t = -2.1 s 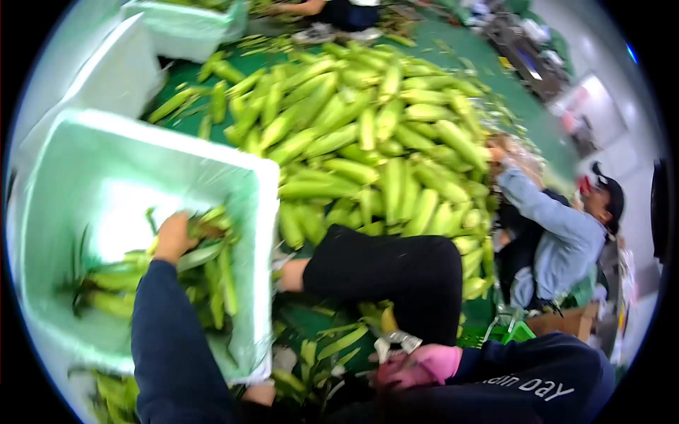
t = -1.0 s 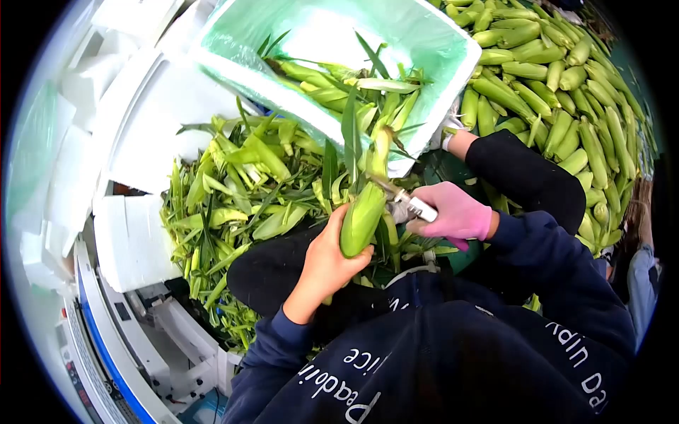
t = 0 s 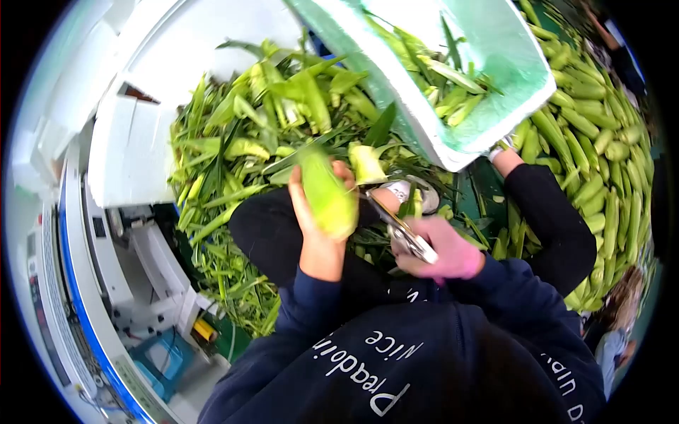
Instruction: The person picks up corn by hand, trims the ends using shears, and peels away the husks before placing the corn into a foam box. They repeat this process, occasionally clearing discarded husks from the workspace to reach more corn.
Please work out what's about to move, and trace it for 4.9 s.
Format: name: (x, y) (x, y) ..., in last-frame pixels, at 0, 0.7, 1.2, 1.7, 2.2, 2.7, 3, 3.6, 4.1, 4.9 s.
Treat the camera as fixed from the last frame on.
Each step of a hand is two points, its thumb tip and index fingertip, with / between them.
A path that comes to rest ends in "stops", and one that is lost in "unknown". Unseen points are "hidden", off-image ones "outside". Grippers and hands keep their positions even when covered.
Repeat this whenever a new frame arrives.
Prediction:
pruning shears with pink handles: (414, 243) (441, 220) (521, 212) (625, 256) (593, 243) (578, 208) (515, 217) (477, 225) (414, 246) (397, 303)
green ear of corn: (327, 194) (410, 214) (498, 215) (639, 238) hidden hidden hidden hidden hidden hidden
long green ear of corn: hidden hidden hidden (459, 21) (403, 36) (457, 26) (447, 179) (408, 237) (303, 156) (307, 225)
left hand: (298, 167)/(328, 153) (367, 173)/(393, 158) (477, 155)/(489, 162) (446, 139)/(449, 116) (416, 60)/(424, 47) (410, 30)/(420, 57) (430, 185)/(442, 175) (396, 247)/(415, 223) (264, 141)/(273, 130) (280, 176)/(328, 186)
right hand: (403, 269)/(398, 243) (418, 239)/(421, 193) (508, 229)/(492, 188) (633, 246)/(637, 237) (579, 247)/(603, 218) (564, 222)/(566, 183) (499, 245)/(501, 190) (485, 244)/(476, 230) (404, 282)/(386, 246) (400, 328)/(380, 304)

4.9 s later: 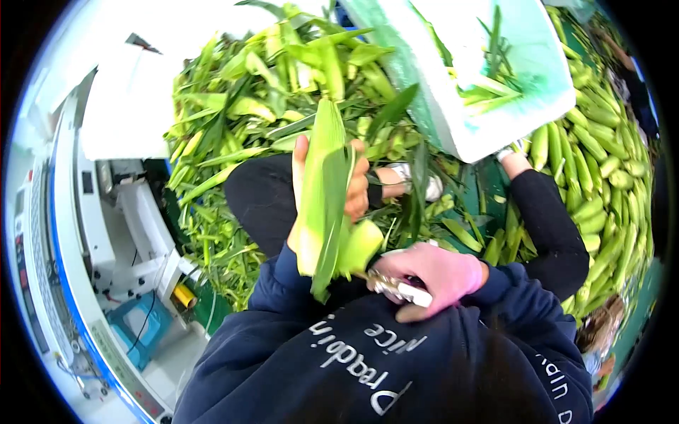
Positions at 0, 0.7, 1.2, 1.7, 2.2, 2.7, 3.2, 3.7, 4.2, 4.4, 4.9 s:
pruning shears with pink handles: (401, 289) (396, 174) (562, 244) (592, 207) (503, 220) (521, 216) (497, 205) (488, 208) (442, 190) (444, 195) (487, 219)
long green ear of corn: (321, 191) (301, 239) (564, 217) hidden hidden hidden hidden hidden hidden hidden hidden
pale green ear of corn: (398, 9) (398, 9) (398, 9) (398, 9) (388, 10) (514, 3) (456, 167) (354, 174) (255, 140) (284, 118) (464, 197)
left hand: (292, 135)/(345, 152) (263, 197)/(308, 202) (536, 186)/(536, 176) (500, 82)/(494, 91) (412, 16)/(411, 15) outside/(499, 18) (429, 199)/(424, 147) (298, 183)/(388, 147) (240, 141)/(266, 136) (322, 159)/(292, 124) (417, 184)/(422, 149)
right hand: (402, 316)/(383, 288) (387, 175)/(383, 148) (555, 244)/(549, 215) (596, 208)/(587, 195) (488, 224)/(499, 205) (509, 222)/(510, 196) (479, 226)/(494, 167) (477, 251)/(430, 195) (425, 198)/(435, 174) (429, 217)/(418, 198) (470, 242)/(453, 202)

